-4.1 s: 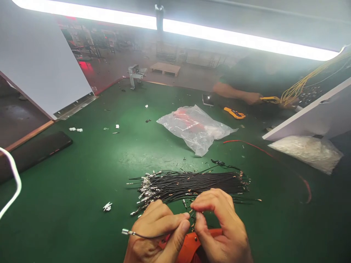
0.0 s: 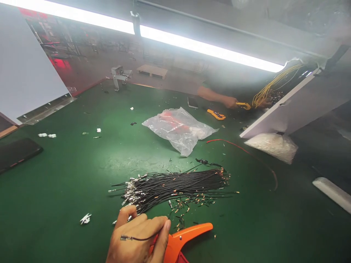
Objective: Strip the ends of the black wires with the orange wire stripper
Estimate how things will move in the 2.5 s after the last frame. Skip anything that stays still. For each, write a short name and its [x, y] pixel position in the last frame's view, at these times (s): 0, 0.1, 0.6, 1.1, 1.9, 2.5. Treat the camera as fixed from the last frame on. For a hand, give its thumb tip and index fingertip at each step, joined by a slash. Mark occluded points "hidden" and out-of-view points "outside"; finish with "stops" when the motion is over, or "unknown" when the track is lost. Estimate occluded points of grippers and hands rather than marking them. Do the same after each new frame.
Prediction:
orange and red wire stripper: [175, 243] [175, 243] [175, 243] [175, 243] [173, 254] [195, 206]
black wire with metal terminal: [147, 239] [147, 239] [147, 237] [142, 243] [101, 214] [83, 213]
left hand: [159, 221]/[166, 228] [159, 220]/[167, 229] [159, 221]/[165, 225] [153, 216]/[154, 232] [138, 196]/[142, 198] [132, 187]/[133, 206]

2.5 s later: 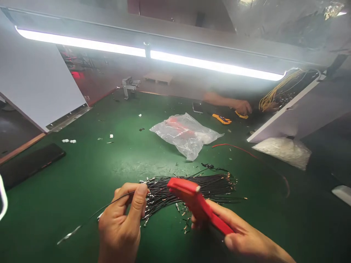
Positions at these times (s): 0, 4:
black wire with metal terminal: [107, 206] [154, 225]
left hand: [145, 187]/[146, 203] [172, 206]/[180, 216]

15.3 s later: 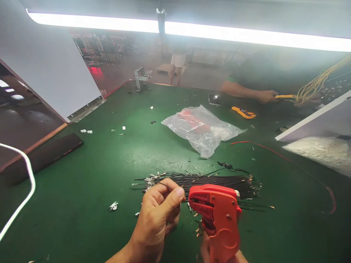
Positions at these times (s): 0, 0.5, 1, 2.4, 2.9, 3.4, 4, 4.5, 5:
orange and red wire stripper: hidden hidden [248, 204] [199, 236] stops
black wire with metal terminal: [182, 198] [177, 194] [165, 200] [170, 196] [169, 197] [170, 200] [177, 212] [192, 237] [201, 216]
left hand: [184, 185]/[175, 201] [179, 181]/[173, 197] [182, 195]/[188, 196] [185, 195]/[188, 200] [184, 195]/[186, 201] [184, 199]/[189, 204] [193, 209]/[199, 213] [194, 220]/[204, 224] [193, 219]/[202, 224]

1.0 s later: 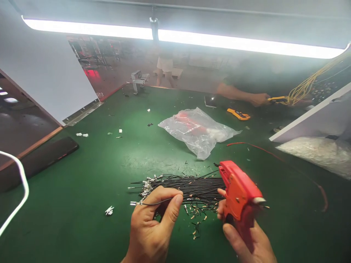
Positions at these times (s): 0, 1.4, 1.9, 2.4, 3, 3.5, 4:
orange and red wire stripper: [241, 205] [194, 238] stops
black wire with metal terminal: [160, 202] [166, 199] [165, 199] [166, 203] [173, 215] [188, 239] [196, 218]
left hand: [178, 197]/[183, 198] [180, 197]/[184, 203] [180, 197]/[182, 203] [180, 201]/[184, 206] [188, 211]/[194, 215] [190, 222]/[199, 226] [188, 221]/[197, 226]

